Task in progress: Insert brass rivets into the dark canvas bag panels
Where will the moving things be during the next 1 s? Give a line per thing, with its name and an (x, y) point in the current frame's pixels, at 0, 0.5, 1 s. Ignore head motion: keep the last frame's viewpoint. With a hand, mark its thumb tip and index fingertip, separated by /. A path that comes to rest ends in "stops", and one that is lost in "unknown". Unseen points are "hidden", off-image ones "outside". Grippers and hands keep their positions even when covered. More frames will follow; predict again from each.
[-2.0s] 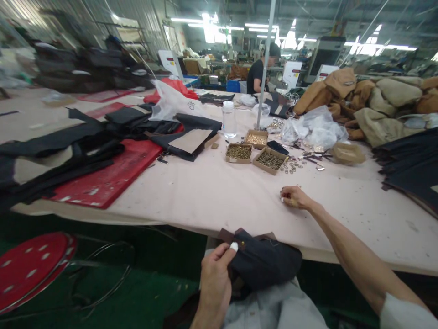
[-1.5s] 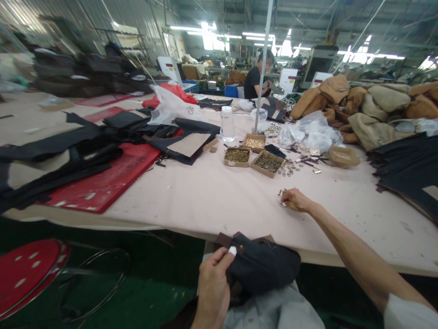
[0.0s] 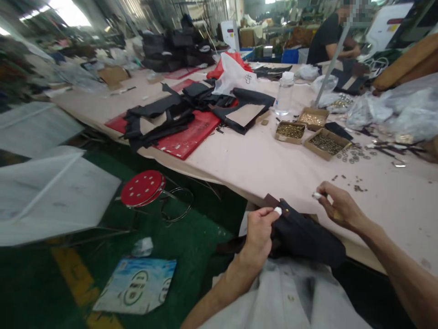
dark canvas bag panel with zipper and brown tab: (305, 235) (294, 231) (292, 233)
right hand: (318, 196)/(317, 196) (293, 216)/(292, 218) (290, 213)/(294, 218)

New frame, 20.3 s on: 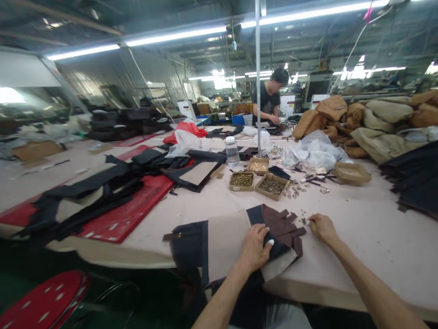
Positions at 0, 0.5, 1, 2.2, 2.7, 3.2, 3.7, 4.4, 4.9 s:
right hand: (312, 222)/(308, 223) (301, 221)/(299, 222) (288, 233)/(286, 235) (286, 233)/(286, 231) (285, 233)/(285, 232) (287, 226)/(288, 222) (310, 221)/(307, 222) (301, 224)/(299, 223) (284, 230)/(282, 230)

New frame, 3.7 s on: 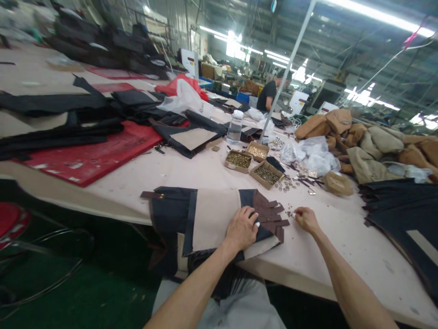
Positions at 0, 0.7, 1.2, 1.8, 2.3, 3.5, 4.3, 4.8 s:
stack of dark canvas panels with beige and brown patches: (231, 220) (236, 221) (234, 219) (236, 220) (238, 220) (258, 221) (247, 225) (244, 222)
left hand: (257, 224)/(260, 215) (259, 226)/(262, 218) (260, 225)/(262, 216) (260, 225)/(262, 216) (261, 224)/(264, 215) (253, 197)/(252, 193) (240, 203)/(240, 204) (240, 205)/(241, 205)
right hand: (297, 215)/(294, 215) (289, 216)/(287, 215) (273, 218)/(270, 217) (272, 218)/(272, 218) (281, 209)/(284, 211) (294, 224)/(291, 220) (299, 217)/(297, 219) (273, 206)/(272, 205)

